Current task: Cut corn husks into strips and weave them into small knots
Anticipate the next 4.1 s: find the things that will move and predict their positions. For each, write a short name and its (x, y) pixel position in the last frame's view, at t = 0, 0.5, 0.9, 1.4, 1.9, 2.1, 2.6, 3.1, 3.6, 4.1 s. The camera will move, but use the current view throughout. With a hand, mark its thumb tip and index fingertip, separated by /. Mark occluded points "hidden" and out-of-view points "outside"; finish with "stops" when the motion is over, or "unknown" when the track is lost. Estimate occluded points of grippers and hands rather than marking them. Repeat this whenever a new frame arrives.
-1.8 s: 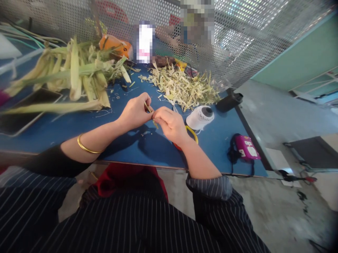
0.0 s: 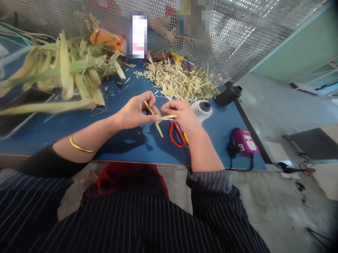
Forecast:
woven corn husk knot on a thin stem: (158, 118) (150, 109) (154, 121) (150, 109) (152, 114) (153, 116) (156, 118) (153, 112) (152, 113) (150, 103)
left hand: (160, 121)/(149, 107) (150, 110)/(144, 101) (155, 125)/(151, 112) (152, 108)/(144, 100) (153, 115)/(150, 107) (155, 118)/(152, 109) (158, 118)/(158, 118) (156, 111)/(154, 113) (155, 110)/(153, 113) (151, 99)/(151, 101)
right hand: (160, 110)/(162, 113) (155, 112)/(151, 116) (158, 116)/(160, 118) (156, 110)/(153, 114) (158, 109)/(155, 111) (158, 111)/(159, 112) (159, 108)/(160, 110) (167, 99)/(163, 98) (158, 110)/(156, 111) (161, 107)/(161, 107)

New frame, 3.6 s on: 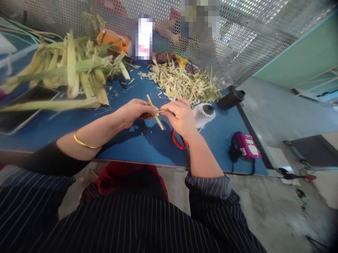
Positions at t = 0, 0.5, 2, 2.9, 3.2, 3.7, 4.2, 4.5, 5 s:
woven corn husk knot on a thin stem: (156, 114) (155, 104) (157, 109) (155, 105) (157, 107) (157, 110) (163, 120) (157, 104) (156, 111)
left hand: (160, 111)/(157, 114) (156, 100)/(156, 103) (159, 106)/(160, 106) (157, 103)/(155, 105) (158, 105)/(157, 107) (159, 110)/(157, 110) (165, 122)/(165, 116) (159, 104)/(158, 103) (159, 113)/(159, 112)
right hand: (162, 111)/(160, 113) (165, 109)/(164, 109) (155, 110)/(158, 116) (168, 106)/(166, 104) (160, 109)/(157, 109) (164, 109)/(160, 114) (164, 114)/(166, 119) (160, 110)/(162, 115) (164, 110)/(161, 114)

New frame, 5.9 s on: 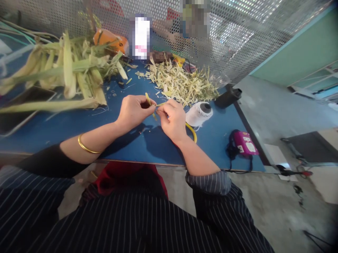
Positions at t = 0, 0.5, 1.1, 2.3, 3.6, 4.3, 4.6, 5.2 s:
woven corn husk knot on a thin stem: (154, 108) (156, 118) (155, 107) (155, 107) (148, 102) (149, 99) (148, 98) (153, 105)
scissors with red and yellow handles: (182, 126) (182, 126) (182, 126) (182, 126) (177, 122) (179, 119) (169, 123) (166, 122)
left hand: (154, 107)/(155, 107) (159, 120)/(158, 119) (158, 107)/(157, 105) (158, 107)/(157, 106) (151, 101)/(148, 102) (152, 98)/(150, 99) (150, 96)/(150, 96) (154, 103)/(154, 104)
right hand: (160, 110)/(159, 116) (160, 112)/(161, 115) (157, 110)/(158, 112) (157, 109)/(157, 109) (179, 135)/(180, 128) (178, 131)/(180, 118) (169, 144)/(173, 123) (166, 133)/(168, 121)

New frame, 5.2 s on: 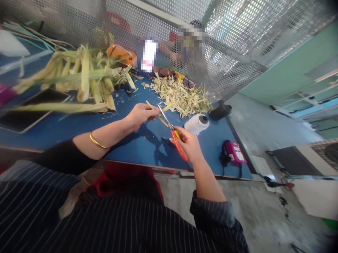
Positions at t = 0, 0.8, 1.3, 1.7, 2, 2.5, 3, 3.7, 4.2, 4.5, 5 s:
woven corn husk knot on a thin stem: (159, 113) (158, 114) (159, 110) (161, 113) (162, 117) (164, 113) (163, 113) (162, 117) (162, 119) (162, 119) (166, 114)
scissors with red and yellow handles: (172, 129) (170, 130) (190, 119) (178, 105) (174, 109) (181, 108) (179, 108) (177, 110) (175, 111) (175, 111) (182, 110)
left hand: (160, 112)/(160, 113) (161, 111)/(160, 113) (162, 111)/(162, 110) (164, 113)/(163, 109) (164, 120)/(160, 114) (161, 107)/(155, 110) (162, 110)/(160, 111) (165, 119)/(162, 119) (164, 119)/(161, 122) (163, 121)/(156, 125) (154, 97)/(156, 110)
right hand: (170, 139)/(171, 128) (168, 138)/(168, 129) (179, 125)/(185, 117) (170, 109)/(172, 104) (164, 114)/(169, 110) (169, 112)/(175, 109) (168, 114)/(174, 109) (166, 114)/(171, 110) (164, 116)/(169, 112) (164, 117)/(169, 113) (172, 114)/(176, 110)

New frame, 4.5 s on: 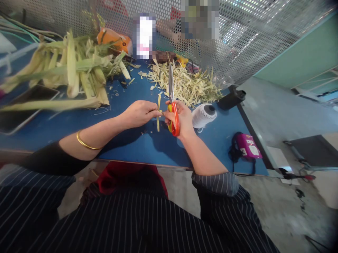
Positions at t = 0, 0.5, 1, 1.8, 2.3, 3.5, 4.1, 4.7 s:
woven corn husk knot on a thin stem: (159, 112) (164, 105) (160, 106) (148, 92) (148, 93) (160, 104) (163, 111) (144, 85)
scissors with red and yellow handles: (173, 102) (182, 99) (175, 102) (166, 110) (165, 110) (174, 99) (174, 102) (177, 99)
left hand: (161, 114)/(153, 120) (148, 86)/(152, 102) (162, 105)/(162, 103) (148, 92)/(148, 91) (149, 93)/(148, 93) (160, 105)/(158, 101) (159, 99)/(160, 100) (148, 85)/(147, 88)
right hand: (161, 110)/(167, 104) (170, 105)/(176, 100) (163, 104)/(170, 102) (160, 119)/(163, 113) (159, 116)/(162, 114) (164, 105)/(169, 98) (166, 108)/(168, 101) (167, 110)/(173, 98)

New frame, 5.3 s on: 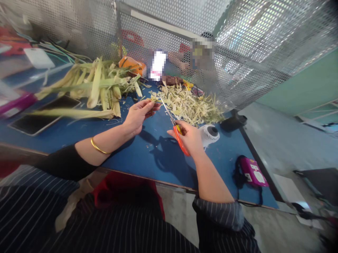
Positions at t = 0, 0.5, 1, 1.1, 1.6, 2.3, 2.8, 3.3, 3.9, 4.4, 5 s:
woven corn husk knot on a thin stem: (155, 101) (155, 101) (154, 101) (155, 103) (163, 113) (167, 122) (165, 120) (164, 120) (164, 122) stops
scissors with red and yellow handles: (174, 124) (173, 124) (174, 124) (174, 126) (171, 133) (172, 142) stops
left hand: (155, 102)/(157, 104) (156, 102)/(157, 104) (156, 102)/(155, 102) (157, 103)/(156, 104) (166, 117)/(166, 115) (170, 121)/(168, 124) (169, 124)/(166, 124) (169, 120)/(164, 122) (170, 129)/(165, 123) (168, 129)/(163, 125) (169, 131)/(167, 128)
right hand: (168, 131)/(172, 124) (168, 131)/(170, 126) (169, 129)/(173, 124) (169, 130)/(176, 123) (175, 136)/(177, 124) (165, 129)/(166, 135) (164, 130)/(164, 131) (168, 128)/(168, 130) (168, 130)/(170, 133) (163, 134)/(168, 132) (164, 133)/(170, 127)

